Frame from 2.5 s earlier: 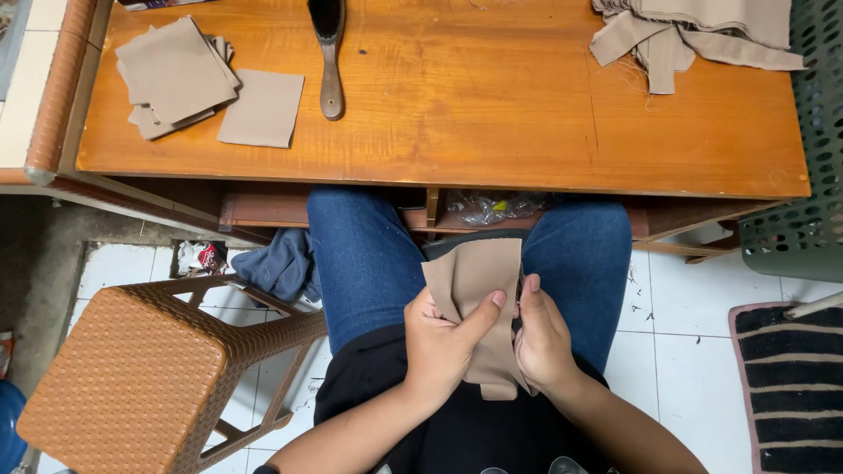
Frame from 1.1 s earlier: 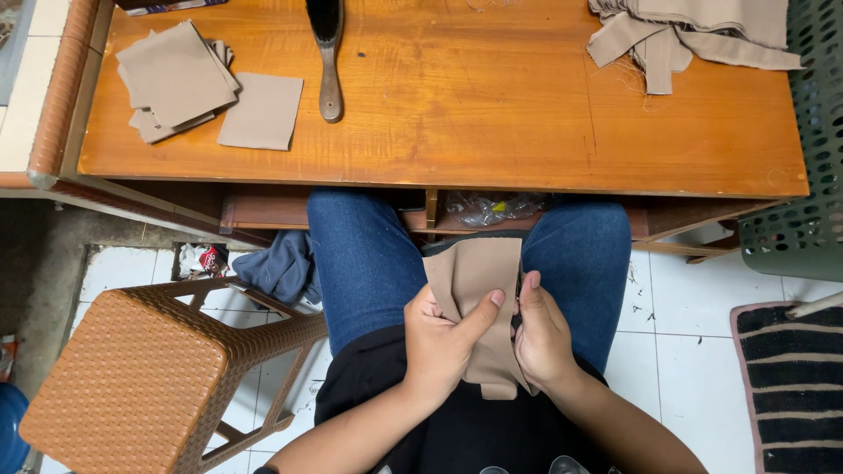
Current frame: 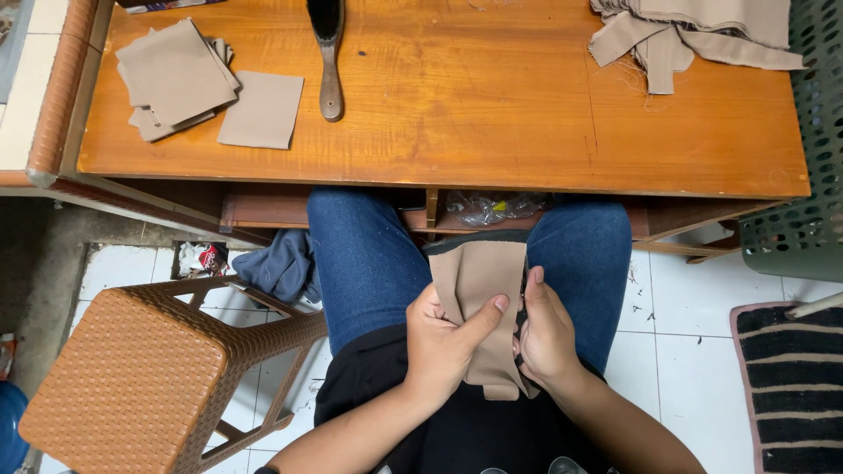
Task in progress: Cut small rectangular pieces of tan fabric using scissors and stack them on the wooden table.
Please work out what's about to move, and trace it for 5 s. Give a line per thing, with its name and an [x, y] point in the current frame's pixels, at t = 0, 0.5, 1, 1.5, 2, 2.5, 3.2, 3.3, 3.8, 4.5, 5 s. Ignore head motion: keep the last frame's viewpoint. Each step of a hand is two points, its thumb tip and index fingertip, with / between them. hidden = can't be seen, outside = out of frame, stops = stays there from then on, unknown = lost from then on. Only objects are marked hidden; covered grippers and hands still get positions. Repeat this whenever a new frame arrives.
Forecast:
tan fabric piece: [485, 302] [481, 301] [483, 301] [483, 300] [482, 300] [486, 300] [487, 301] [487, 301] [489, 300] [469, 298] [449, 249]
black thread snips (scissors): [522, 313] [519, 314] [520, 311] [520, 311] [519, 311] [526, 306] [526, 303] [526, 303] [532, 284] [527, 279] [534, 271]
left hand: [503, 300]/[494, 284] [496, 294]/[485, 282] [500, 296]/[488, 279] [499, 294]/[489, 278] [498, 295]/[489, 280] [503, 299]/[493, 285] [505, 300]/[495, 282] [505, 300]/[496, 279] [507, 301]/[497, 284] [444, 265]/[461, 256] [418, 227]/[431, 211]
right hand: [537, 269]/[493, 299] [532, 273]/[508, 319] [535, 270]/[481, 266] [535, 270]/[480, 269] [534, 269]/[482, 281] [544, 265]/[501, 295] [543, 264]/[518, 309] [545, 263]/[505, 301] [552, 257]/[501, 289] [524, 273]/[520, 283] [489, 284]/[531, 280]

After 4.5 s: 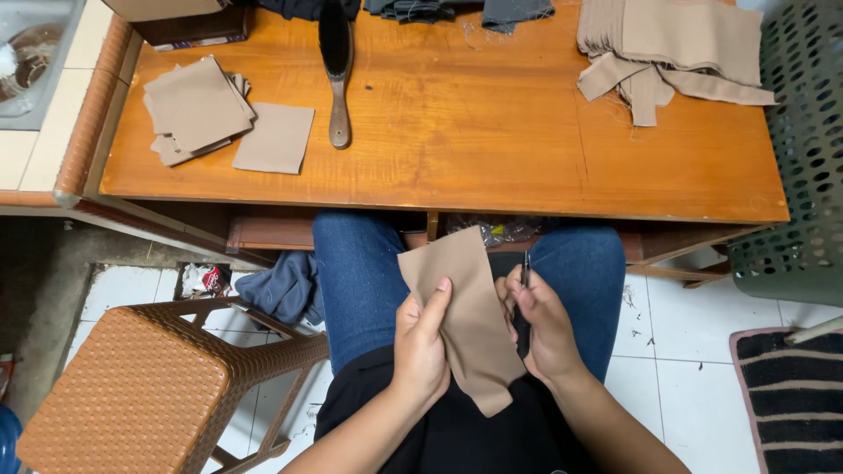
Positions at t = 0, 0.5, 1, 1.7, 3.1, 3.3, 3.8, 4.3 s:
tan fabric piece: [468, 313] [449, 267] [473, 292] [441, 314] [445, 330] [448, 328] [437, 307] [465, 268]
black thread snips (scissors): [523, 295] [530, 289] [563, 286] [557, 290] [532, 274] [542, 266] [523, 294] [544, 299]
left hand: [444, 282]/[460, 273] [420, 246]/[433, 231] [464, 287]/[438, 300] [456, 275]/[448, 295] [468, 280]/[452, 305] [460, 275]/[454, 307] [445, 251]/[438, 263] [506, 412]/[525, 315]
right hand: [519, 289]/[516, 299] [487, 301]/[527, 297] [511, 284]/[556, 298] [539, 264]/[544, 289] [476, 276]/[524, 287] [500, 265]/[532, 281] [472, 313]/[517, 308] [495, 299]/[537, 311]

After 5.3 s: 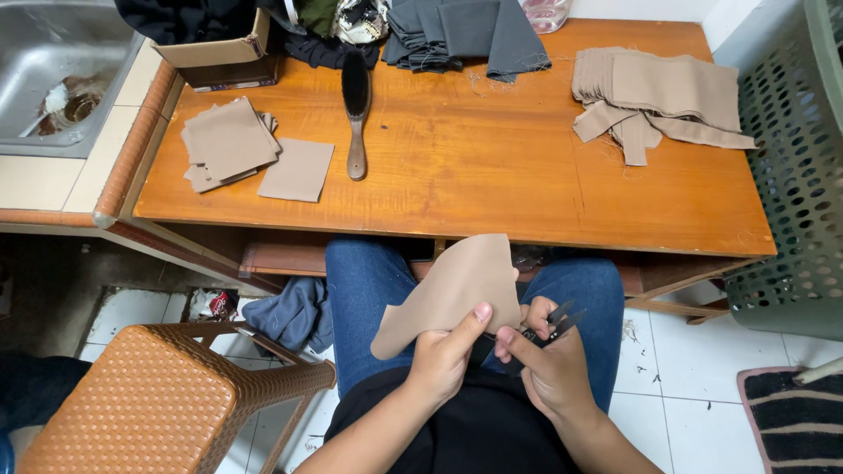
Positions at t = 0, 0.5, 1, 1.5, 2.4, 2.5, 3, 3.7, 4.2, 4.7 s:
tan fabric piece: [452, 292] [438, 292] [434, 298] [440, 300] [437, 303] stops
black thread snips (scissors): [551, 328] [519, 346] [514, 342] [510, 337] stops
left hand: [485, 308]/[496, 287] [478, 306]/[472, 279] [487, 312]/[492, 288] [491, 309]/[497, 287] [491, 310]/[495, 285] [489, 309]/[493, 284] [487, 309]/[493, 286] stops
right hand: [501, 328]/[542, 340] [528, 322]/[493, 376] [524, 324]/[508, 364] [517, 318]/[507, 362] stops

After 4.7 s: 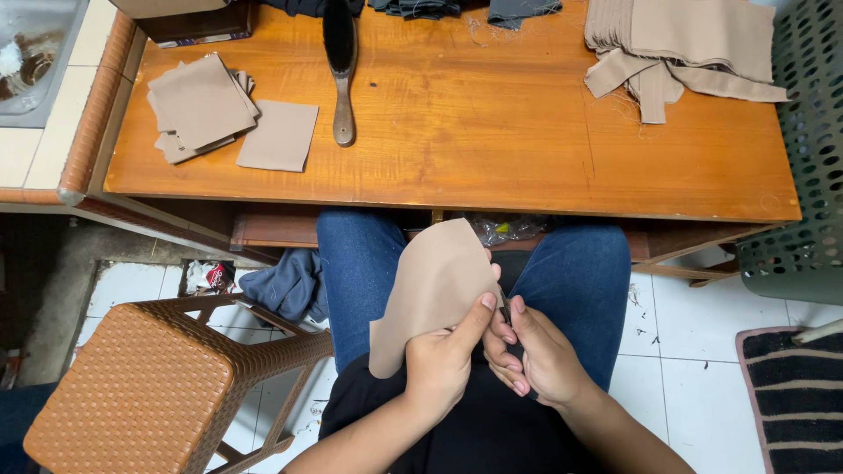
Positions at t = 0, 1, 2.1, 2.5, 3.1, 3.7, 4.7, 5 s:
left hand: [489, 295]/[496, 272] [492, 294]/[494, 264] [492, 295]/[489, 260] [487, 293]/[493, 273] [488, 291]/[483, 259] [488, 291]/[486, 260] [484, 292]/[485, 263] [485, 291]/[489, 270]

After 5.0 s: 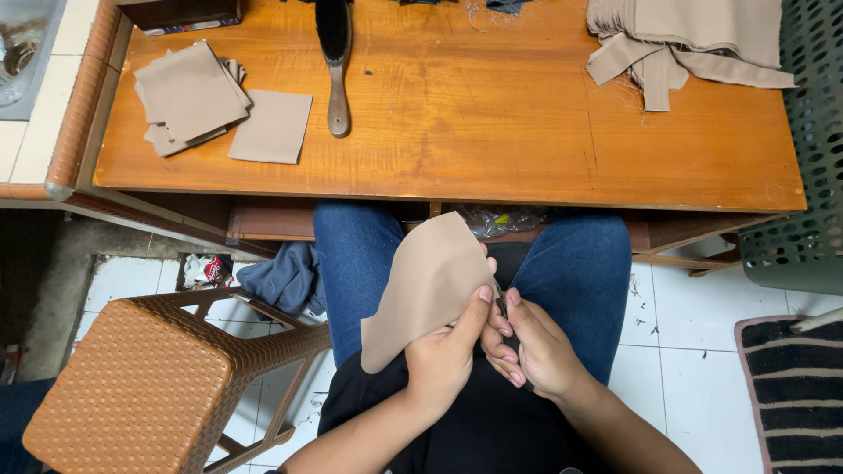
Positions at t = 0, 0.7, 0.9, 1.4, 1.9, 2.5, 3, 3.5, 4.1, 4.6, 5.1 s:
tan fabric piece: [429, 286] [428, 286] [430, 285] [446, 289] [447, 290] [446, 290] [446, 291] [446, 292] [446, 289] [452, 287] [457, 291]
black thread snips (scissors): [504, 312] [507, 313] [506, 308] [514, 311] [514, 307] [513, 304] [514, 305] [515, 304] [513, 302] [515, 304] [522, 309]
left hand: [484, 287]/[489, 265] [487, 289]/[489, 264] [473, 288]/[482, 255] [483, 290]/[498, 261] [486, 294]/[506, 282] [488, 290]/[503, 267] [486, 291]/[501, 265] [488, 294]/[503, 276] [489, 293]/[505, 274] [490, 296]/[502, 269] [487, 301]/[496, 272]
right hand: [511, 289]/[508, 340] [510, 289]/[509, 338] [511, 288]/[509, 335] [520, 287]/[514, 354] [521, 286]/[514, 357] [522, 284]/[515, 355] [521, 286]/[514, 355] [521, 283]/[515, 351] [522, 284]/[512, 349] [525, 283]/[511, 341] [538, 283]/[511, 350]

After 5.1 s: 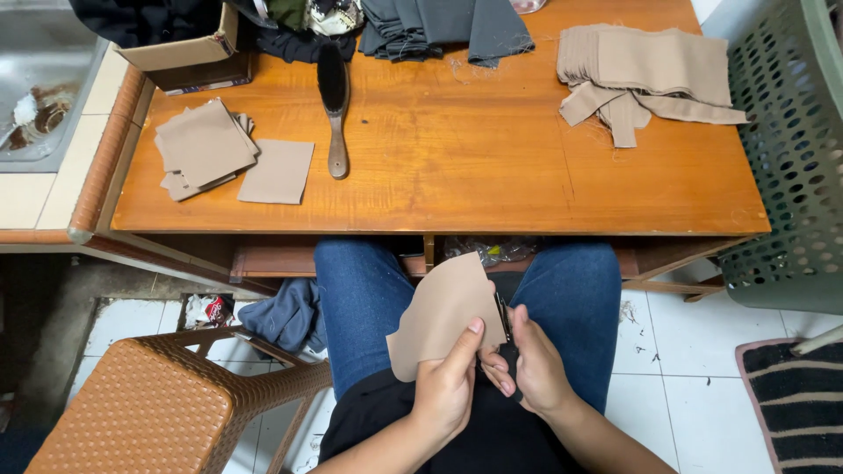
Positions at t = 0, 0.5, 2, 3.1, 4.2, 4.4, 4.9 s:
left hand: [473, 323]/[481, 296] [460, 320]/[429, 264] [478, 336]/[407, 283] [479, 331]/[406, 282] [481, 331]/[411, 281] stops
right hand: [518, 304]/[498, 369] [487, 333]/[474, 330] [520, 321]/[463, 323] [517, 312]/[488, 367] [516, 310]/[486, 362] [517, 308]/[476, 351] [519, 307]/[486, 361]

